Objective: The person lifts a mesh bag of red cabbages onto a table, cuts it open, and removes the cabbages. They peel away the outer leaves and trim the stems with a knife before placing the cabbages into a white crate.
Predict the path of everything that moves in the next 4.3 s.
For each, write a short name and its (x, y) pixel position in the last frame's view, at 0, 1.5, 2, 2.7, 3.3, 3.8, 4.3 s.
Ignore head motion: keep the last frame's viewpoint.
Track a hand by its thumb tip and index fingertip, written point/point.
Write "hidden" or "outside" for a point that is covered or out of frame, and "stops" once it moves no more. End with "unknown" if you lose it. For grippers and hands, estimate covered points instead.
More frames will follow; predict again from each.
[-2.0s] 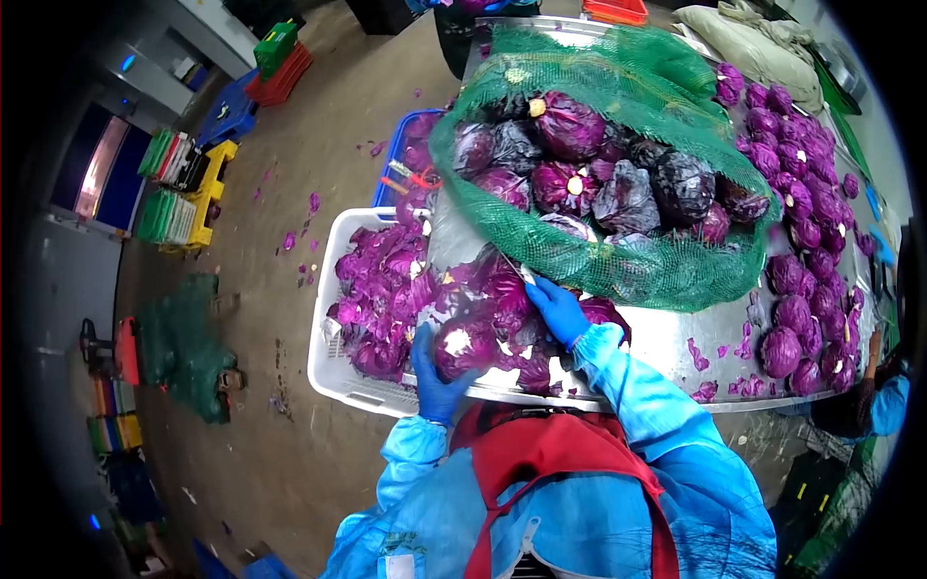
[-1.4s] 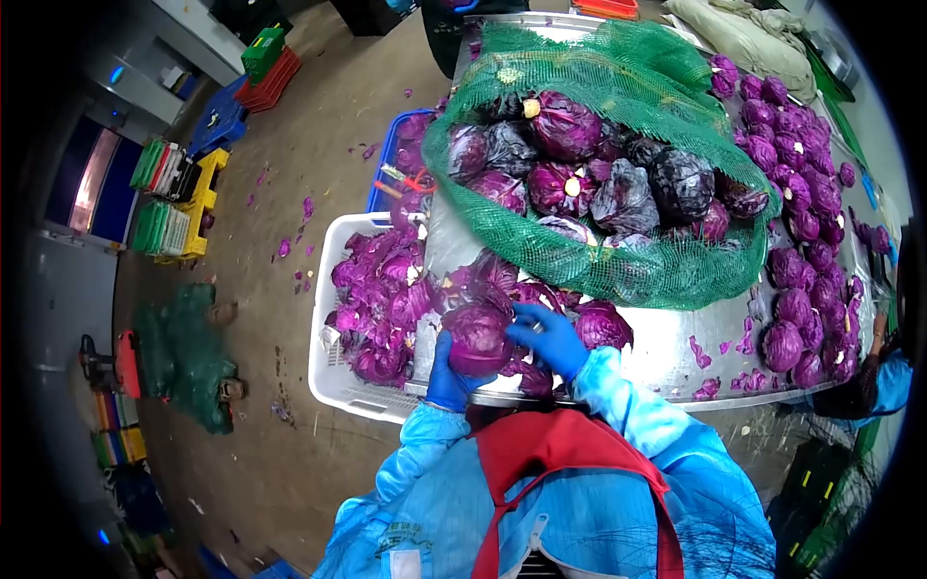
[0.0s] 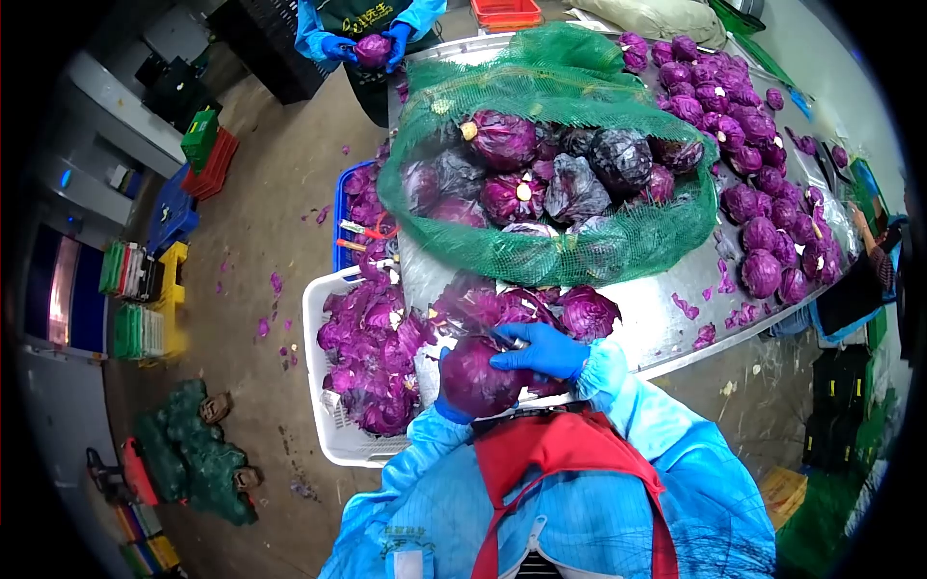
peeled red cabbage: (479, 375) (510, 357) (473, 364) (466, 340) (464, 347) (456, 355) (657, 284)
knife with wooden handle: (507, 340) (528, 325) (540, 319) (514, 346) (503, 354) (517, 338) (672, 329)
left hand: (464, 356)/(493, 342) (523, 375)/(482, 335) (425, 361)/(463, 339) (456, 340)/(435, 328) (483, 354)/(431, 331) (441, 356)/(437, 335) (661, 291)/(632, 249)
right hand: (498, 358)/(493, 327) (533, 346)/(530, 337) (540, 338)/(543, 335) (511, 363)/(512, 358) (504, 369)/(512, 362) (514, 356)/(516, 358) (673, 296)/(662, 302)

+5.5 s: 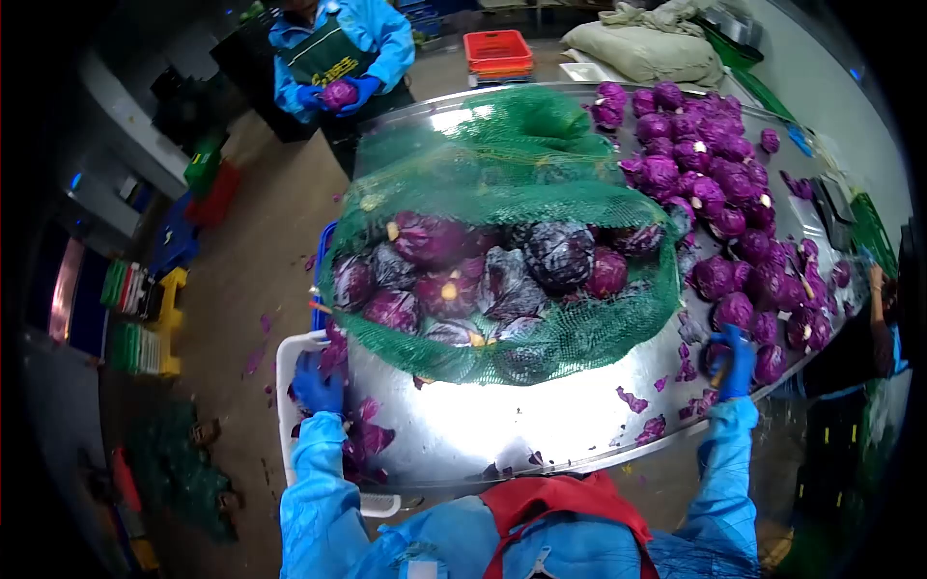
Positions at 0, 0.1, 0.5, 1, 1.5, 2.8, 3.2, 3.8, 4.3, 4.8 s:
dark-leaved red cabbage: (559, 255) (559, 255) (558, 255) (461, 357) (416, 437) (409, 422) (392, 446) (409, 440) (398, 437) (398, 432)
knife with wooden handle: (720, 369) (685, 363) (613, 276) (527, 378) (475, 424) (449, 420) (439, 416) (422, 409) (425, 409) (430, 389)
left hand: (342, 373)/(327, 351) (339, 339)/(320, 323) (555, 264)/(522, 222) (461, 386)/(415, 327) (422, 468)/(376, 432) (413, 419)/(383, 398) (386, 458)/(356, 428) (407, 444)/(379, 424) (413, 446)/(365, 433) (402, 441)/(367, 419)
right hand: (735, 328)/(726, 326) (691, 319)/(683, 316) (596, 257)/(592, 260) (509, 392)/(508, 345) (470, 441)/(475, 436) (448, 427)/(454, 422) (438, 435)/(437, 427) (422, 426)/(420, 406) (413, 422)/(419, 411) (427, 404)/(437, 409)

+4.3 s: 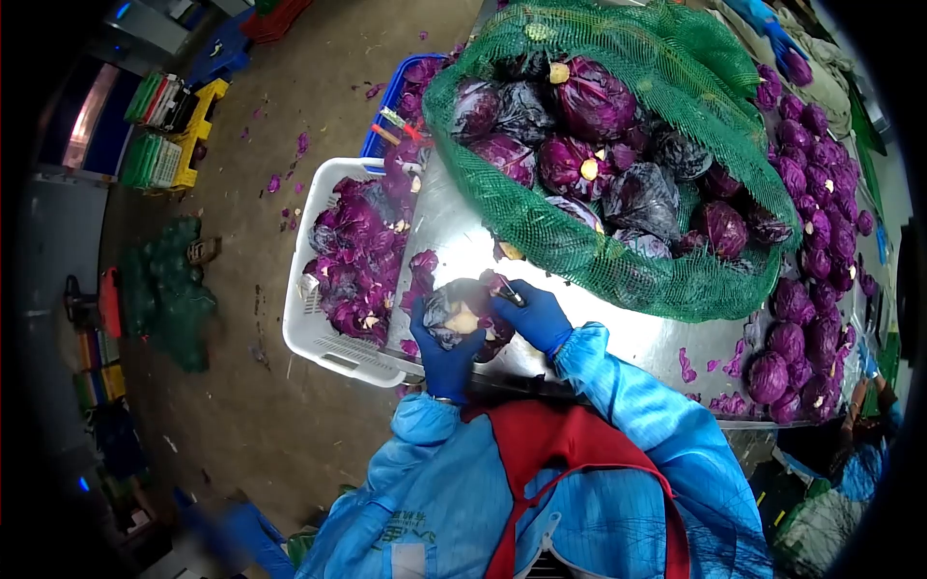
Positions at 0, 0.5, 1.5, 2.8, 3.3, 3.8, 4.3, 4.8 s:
dark-leaved red cabbage: (459, 314) (459, 309) (488, 328) (466, 341) (492, 334) (492, 332) (488, 326) (482, 327)
knife with wooden handle: (511, 292) (515, 269) (531, 268) (518, 305) (517, 299) (535, 278) (515, 292) (533, 262)
left hand: (483, 334)/(424, 299) (471, 323)/(431, 281) (496, 353)/(457, 294) (493, 352)/(431, 312) (517, 360)/(454, 307) (505, 366)/(467, 295) (510, 356)/(460, 296) (488, 364)/(457, 286)
right hand: (495, 305)/(499, 292) (507, 285)/(512, 294) (534, 284)/(536, 276) (530, 321)/(531, 308) (513, 341)/(527, 295) (538, 298)/(539, 293) (510, 344)/(514, 295) (532, 272)/(532, 260)

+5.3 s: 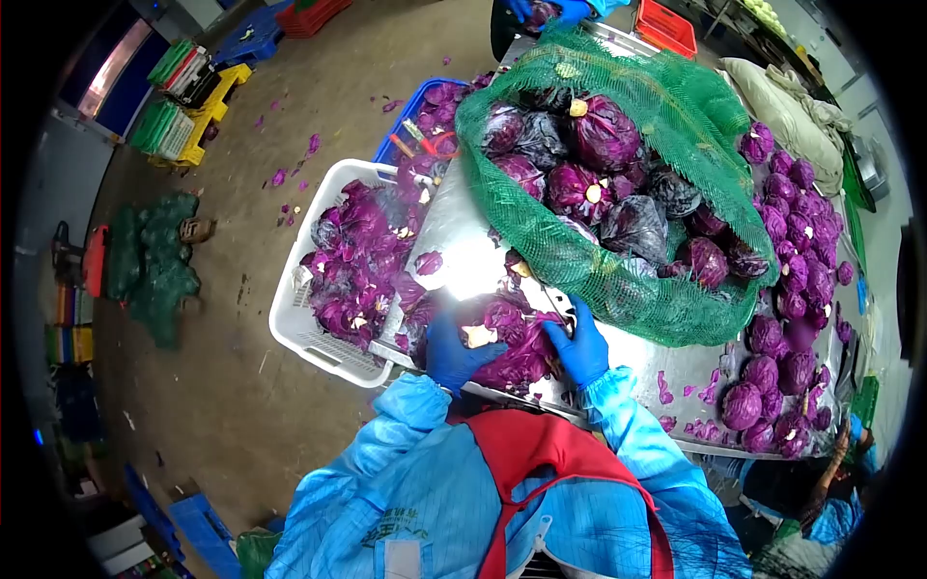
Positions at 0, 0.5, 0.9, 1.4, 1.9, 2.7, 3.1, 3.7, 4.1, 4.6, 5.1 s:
dark-leaved red cabbage: (475, 327) (500, 323) (484, 330) (484, 329) (510, 327) (492, 293) (488, 316) (502, 313) (510, 313) (500, 319) (489, 320)
knife with wooden handle: (558, 311) (541, 290) (514, 303) (538, 288) (553, 311) (535, 289) (537, 332) (528, 335) (529, 321) (522, 327) (539, 346)
left hand: (506, 351)/(461, 295) (510, 357)/(471, 296) (497, 369)/(461, 301) (498, 359)/(459, 296) (520, 361)/(482, 297) (505, 320)/(462, 268) (508, 350)/(468, 284) (522, 330)/(497, 280) (526, 330)/(490, 275) (508, 343)/(481, 280) (495, 346)/(460, 290)
right hand: (547, 324)/(566, 304) (534, 307)/(536, 302) (504, 320)/(504, 296) (528, 307)/(530, 298) (536, 338)/(546, 303) (516, 313)/(531, 285) (519, 340)/(522, 336) (529, 360)/(530, 350) (531, 345)/(533, 332) (519, 341)/(521, 330) (524, 324)/(519, 327)

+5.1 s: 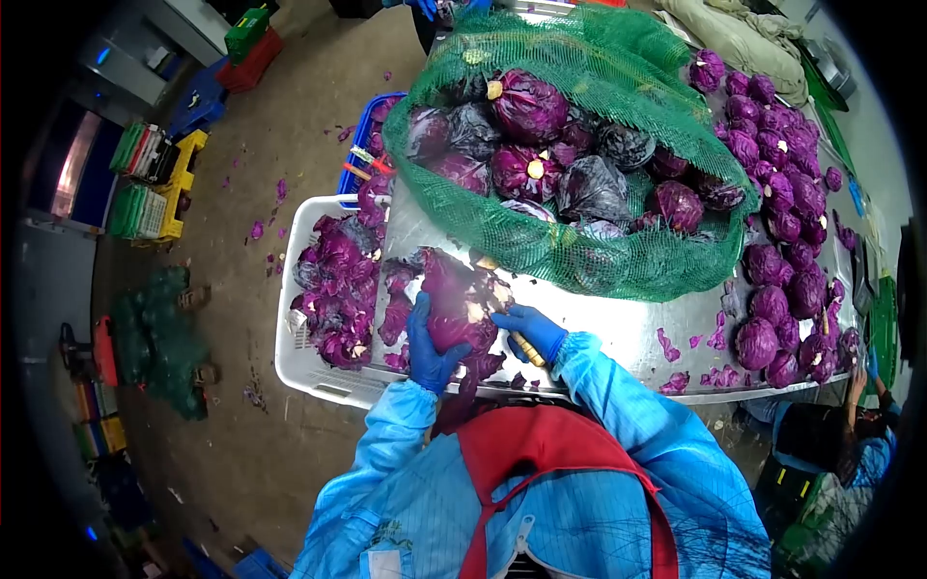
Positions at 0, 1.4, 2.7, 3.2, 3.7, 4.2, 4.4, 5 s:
dark-leaved red cabbage: (459, 321) (457, 328) (454, 329) (463, 330) (440, 319) (416, 326) stops
knife with wooden handle: (516, 336) (501, 316) (501, 305) (515, 296) (513, 293) (450, 306) (449, 300) (483, 291)
left hand: (471, 345)/(424, 300) (486, 345)/(433, 306) (471, 353)/(432, 303) (481, 359)/(443, 305) (450, 338)/(422, 290) (424, 321)/(385, 308) (430, 324)/(388, 308) (431, 333)/(399, 305)
right hand: (494, 318)/(493, 321) (498, 335)/(511, 293) (484, 327)/(496, 322) (507, 317)/(507, 311) (508, 310)/(507, 298) (455, 341)/(474, 289) (451, 332)/(474, 282) (481, 304)/(478, 281)

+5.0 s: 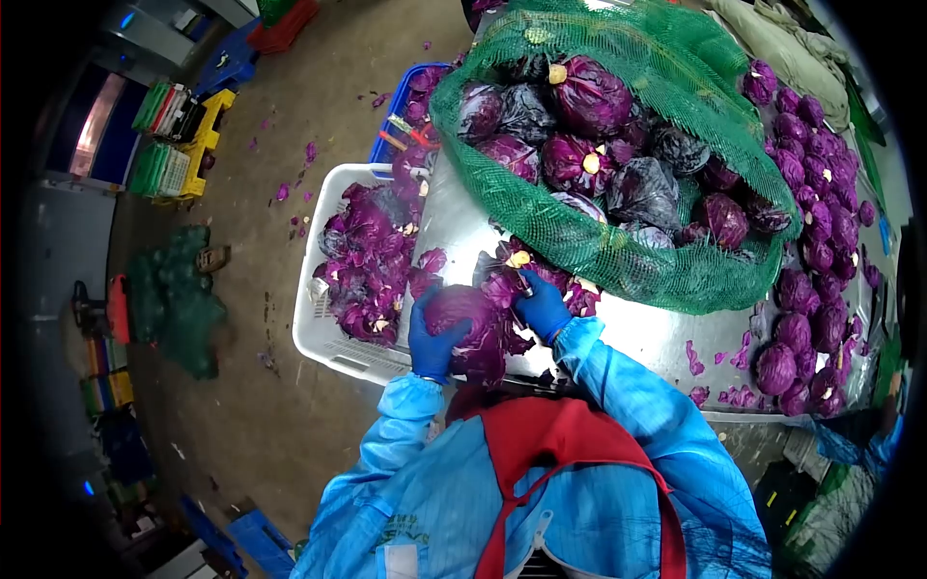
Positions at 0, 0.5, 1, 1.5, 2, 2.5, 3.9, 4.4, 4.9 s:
dark-leaved red cabbage: (456, 317) (458, 303) (464, 300) (466, 310) (487, 320) (488, 331) (471, 314) (465, 317) (464, 326)
knife with wooden handle: (521, 282) (503, 305) (515, 301) (532, 291) (518, 294) (558, 291) (512, 313) (512, 295) (560, 290)
left hand: (466, 323)/(433, 291) (457, 307)/(433, 303) (483, 310)/(445, 280) (489, 323)/(445, 291) (512, 333)/(463, 296) (509, 352)/(464, 306) (480, 321)/(450, 296) (463, 329)/(441, 295) (437, 308)/(450, 301)
right hand: (517, 296)/(517, 271) (490, 332)/(512, 278) (509, 320)/(510, 283) (523, 309)/(523, 278) (523, 322)/(525, 301) (553, 312)/(558, 301) (504, 330)/(510, 303) (506, 311)/(508, 299) (547, 313)/(557, 277)

